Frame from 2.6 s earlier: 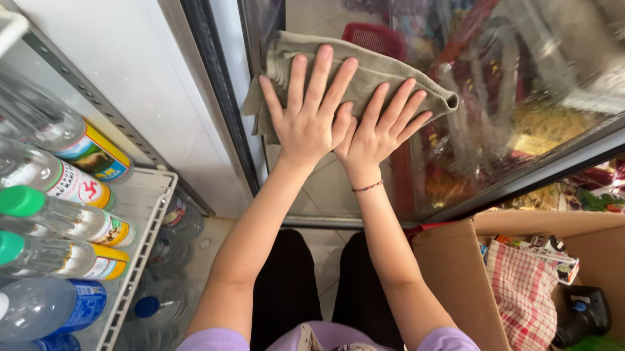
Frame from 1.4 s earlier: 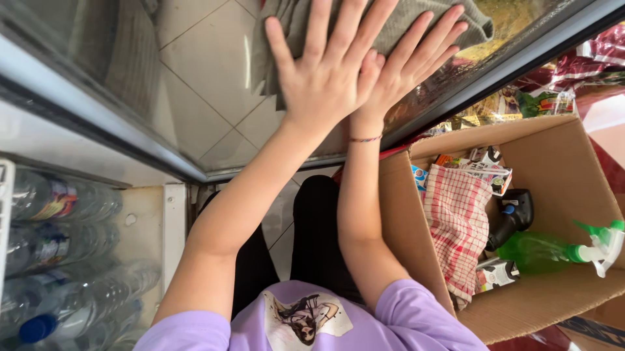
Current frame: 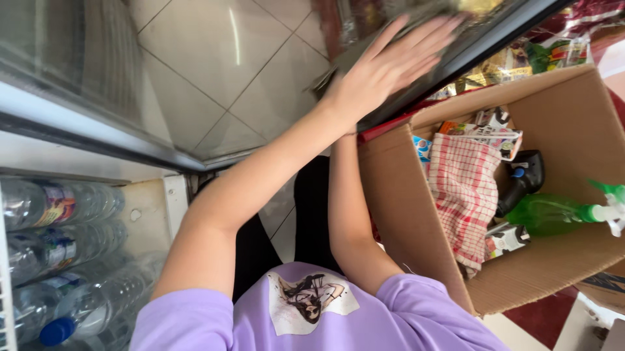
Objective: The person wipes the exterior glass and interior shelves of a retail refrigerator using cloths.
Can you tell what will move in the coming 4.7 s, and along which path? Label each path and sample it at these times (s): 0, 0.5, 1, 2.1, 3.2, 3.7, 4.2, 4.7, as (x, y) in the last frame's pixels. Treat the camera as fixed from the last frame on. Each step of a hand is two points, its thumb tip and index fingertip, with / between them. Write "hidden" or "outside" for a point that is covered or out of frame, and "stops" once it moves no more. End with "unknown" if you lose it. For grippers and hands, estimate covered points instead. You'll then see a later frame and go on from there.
olive-grey cloth: (386, 49) (270, 120) (213, 45) (235, 153) (385, 209) (346, 227) stops
red and white checkered cloth: (464, 195) (464, 195) (464, 195) (464, 195) (464, 195) (461, 214) (553, 229) hidden
left hand: (410, 59)/(436, 36) (252, 119)/(256, 104) (140, 36)/(120, 15) (225, 156)/(227, 147) (452, 213)/(457, 192) (437, 201)/(438, 190) (413, 228)/(415, 216) unknown
right hand: (329, 72)/(386, 68) (258, 124)/(279, 104) (184, 42)/outside (259, 159)/(260, 131) (522, 205)/(540, 183) (469, 214)/(500, 188) (564, 252)/(583, 233) unknown

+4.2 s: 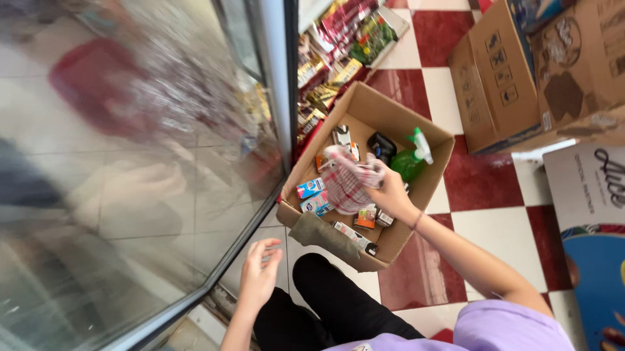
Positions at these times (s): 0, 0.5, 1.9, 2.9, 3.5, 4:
red and white checkered cloth: (347, 180) (220, 272) hidden hidden hidden hidden
left hand: (278, 250)/(278, 242) outside/(142, 311) unknown
right hand: (362, 185)/(361, 168) (246, 324)/(224, 258) unknown

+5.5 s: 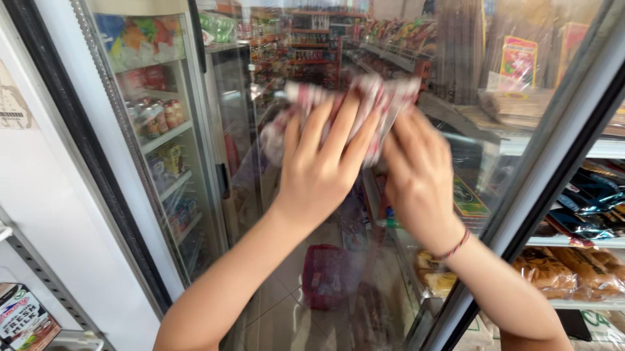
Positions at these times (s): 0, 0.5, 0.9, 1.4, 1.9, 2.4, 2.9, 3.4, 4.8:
red and white checkered cloth: (347, 112) (392, 124) (405, 49) (361, 287) (347, 145) (276, 283) (233, 210) (265, 333) (382, 266)
left hand: (357, 135)/(373, 108) (397, 145)/(417, 114) unknown
right hand: (396, 153)/(385, 122) (423, 158)/(423, 130) (533, 73)/(532, 26) (376, 305)/(378, 293) (363, 161)/(366, 135) (290, 300)/(284, 293) (258, 234)/(248, 218) outside/(276, 340) (406, 282)/(406, 279)

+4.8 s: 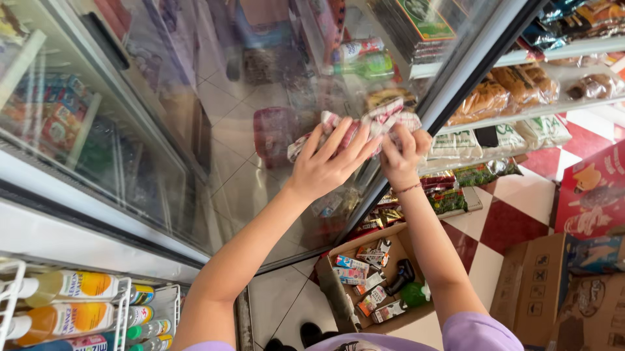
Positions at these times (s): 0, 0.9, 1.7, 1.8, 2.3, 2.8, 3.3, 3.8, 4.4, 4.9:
red and white checkered cloth: (356, 129) (327, 221) (254, 225) (256, 229) (283, 254) (309, 239) (335, 237) (361, 242) (367, 238) (371, 235)
left hand: (356, 150)/(374, 137) (327, 237)/(332, 230) (242, 242)/(249, 236) (252, 247)/(251, 240) (280, 260)/(283, 256) (312, 252)/(316, 247) (337, 247)/(344, 241) (355, 247)/(362, 242) (368, 241)/(368, 240) (376, 241)/(381, 235)
right hand: (384, 141)/(384, 138) (335, 220)/(338, 220) (273, 225)/(265, 217) (273, 233)/(266, 226) (291, 255)/(289, 255) (312, 240)/(315, 239) (340, 236)/(344, 233) (372, 253)/(374, 252) (403, 308)/(401, 300) (414, 301)/(411, 294)

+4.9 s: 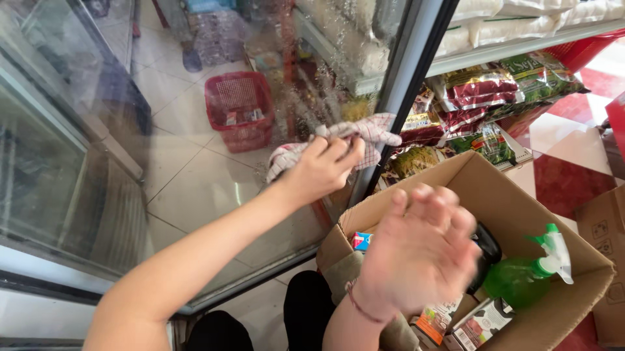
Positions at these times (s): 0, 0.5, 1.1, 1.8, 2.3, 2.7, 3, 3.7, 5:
red and white checkered cloth: (337, 144) (340, 167) (189, 147) outside (175, 275) (206, 197) (224, 289) (232, 296) (195, 337)
left hand: (350, 157)/(357, 136) (352, 178)/(356, 157) (172, 186)/(182, 162) outside (162, 293)/(155, 291) (193, 235)/(199, 216) (223, 302)/(229, 288) (230, 313)/(236, 298) (180, 344)/(178, 329)
right hand: (476, 256)/(462, 231) (398, 216)/(388, 201) (277, 220)/(267, 213) (170, 262)/(159, 257) (213, 252)/(208, 247) (241, 250)/(238, 245) (254, 254)/(251, 248) (249, 263)/(251, 245) (201, 349)/(206, 313)

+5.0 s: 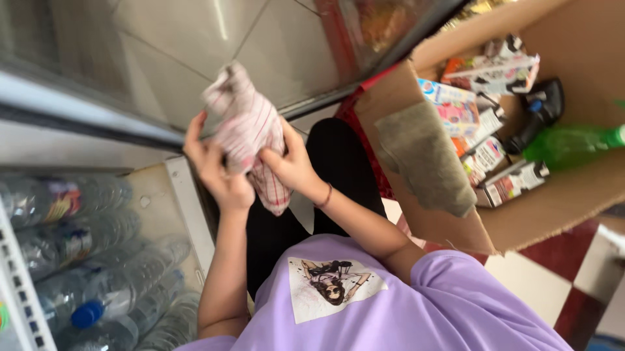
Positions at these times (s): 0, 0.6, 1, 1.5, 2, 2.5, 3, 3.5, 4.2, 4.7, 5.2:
olive-grey cloth: (427, 158) (427, 158) (537, 226) (572, 186) (262, 238) outside hidden hidden hidden hidden hidden
red and white checkered cloth: (249, 137) outside (476, 196) (476, 196) (476, 196) (476, 196) hidden hidden hidden hidden hidden
left hand: (246, 146)/(239, 129) (497, 206)/(538, 166) (529, 222)/(528, 207) (569, 178)/(546, 182) (166, 286)/(247, 193) unknown
right hand: (263, 151)/(264, 114) (604, 212)/outside (578, 199)/(617, 174) (590, 219)/(582, 200) (462, 248)/(417, 208) unknown

